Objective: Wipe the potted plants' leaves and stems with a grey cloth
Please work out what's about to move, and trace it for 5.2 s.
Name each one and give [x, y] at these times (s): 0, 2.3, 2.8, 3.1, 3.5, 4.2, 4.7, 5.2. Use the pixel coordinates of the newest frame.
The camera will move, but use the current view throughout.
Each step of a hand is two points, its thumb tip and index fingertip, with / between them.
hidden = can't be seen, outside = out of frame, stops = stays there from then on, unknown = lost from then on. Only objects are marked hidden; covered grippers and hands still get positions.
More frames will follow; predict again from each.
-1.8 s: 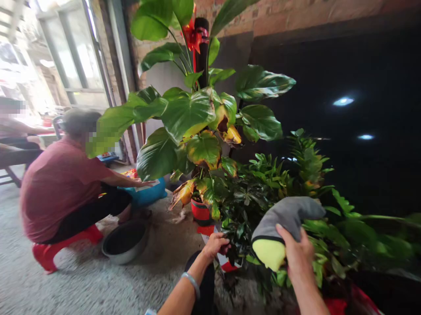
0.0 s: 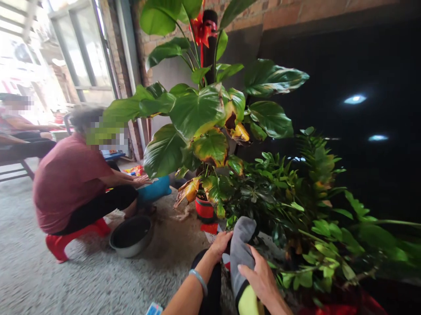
grey and yellow-green cloth: [243, 262] [255, 270] [301, 247] [250, 264] [271, 237] [247, 275] stops
right hand: [244, 264]/[241, 245] [264, 255]/[261, 246] [300, 236]/[304, 231] [263, 252]/[260, 239] [274, 233]/[277, 230] [257, 272]/[254, 259] [257, 267]/[254, 253] [260, 270]/[254, 251]

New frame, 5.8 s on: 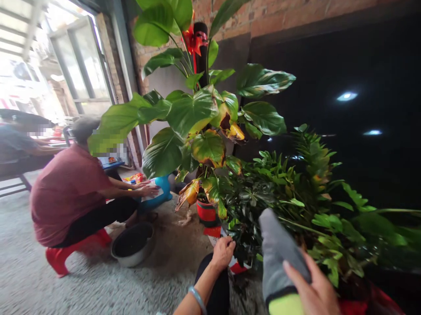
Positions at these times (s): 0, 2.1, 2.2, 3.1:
grey and yellow-green cloth: [281, 262] [237, 252] [244, 242] [291, 238]
right hand: [285, 257]/[288, 247] [241, 240]/[232, 226] [248, 234]/[241, 231] [286, 234]/[295, 232]

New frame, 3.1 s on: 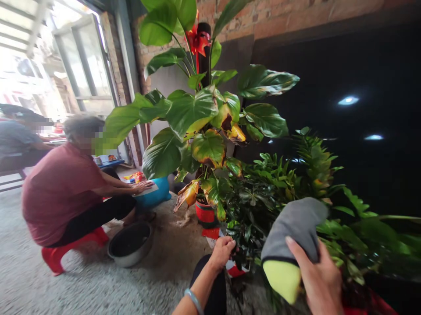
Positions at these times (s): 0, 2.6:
grey and yellow-green cloth: [291, 243] [243, 251]
right hand: [286, 239]/[295, 237] [248, 240]/[243, 236]

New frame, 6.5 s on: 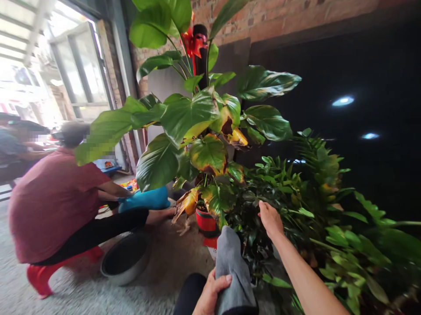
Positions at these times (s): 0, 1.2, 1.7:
grey and yellow-green cloth: [233, 276] [241, 286] [255, 286]
left hand: [230, 273]/[230, 266] [232, 295]/[232, 281] [262, 282]/[256, 268]
right hand: [258, 201]/[255, 205] [271, 242]/[275, 248] [274, 234]/[276, 232]

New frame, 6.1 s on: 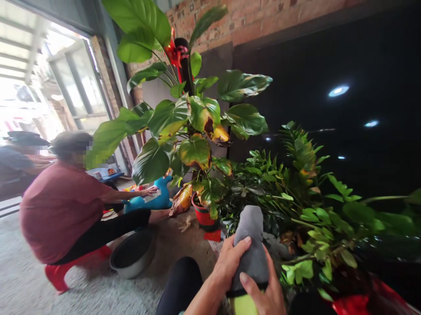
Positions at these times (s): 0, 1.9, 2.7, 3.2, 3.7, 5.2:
grey and yellow-green cloth: [249, 254] [236, 256] [287, 224] [295, 220] [282, 229] [241, 257]
left hand: [252, 238]/[250, 245] [230, 228]/[227, 227] [232, 225]/[230, 224] [230, 225]/[226, 226] [230, 227]/[227, 226] unknown
right hand: [244, 269]/[257, 246] [243, 249]/[247, 233] [275, 223]/[291, 222] [278, 224]/[296, 220] [273, 228]/[287, 224] [245, 272]/[241, 242]

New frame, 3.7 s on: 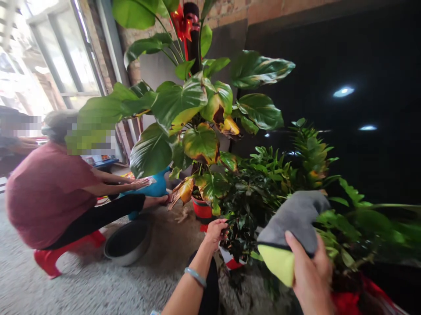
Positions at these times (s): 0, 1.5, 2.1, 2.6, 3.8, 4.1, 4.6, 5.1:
grey and yellow-green cloth: [291, 232] [247, 259] [288, 251] [268, 259] [235, 204] [261, 276] [255, 265] [237, 269]
right hand: [282, 231]/[294, 226] [252, 276]/[246, 242] [291, 244]/[291, 227] [270, 254]/[272, 237] [247, 219]/[240, 194] [269, 271]/[255, 244] [263, 264]/[257, 242] [244, 263]/[244, 242]

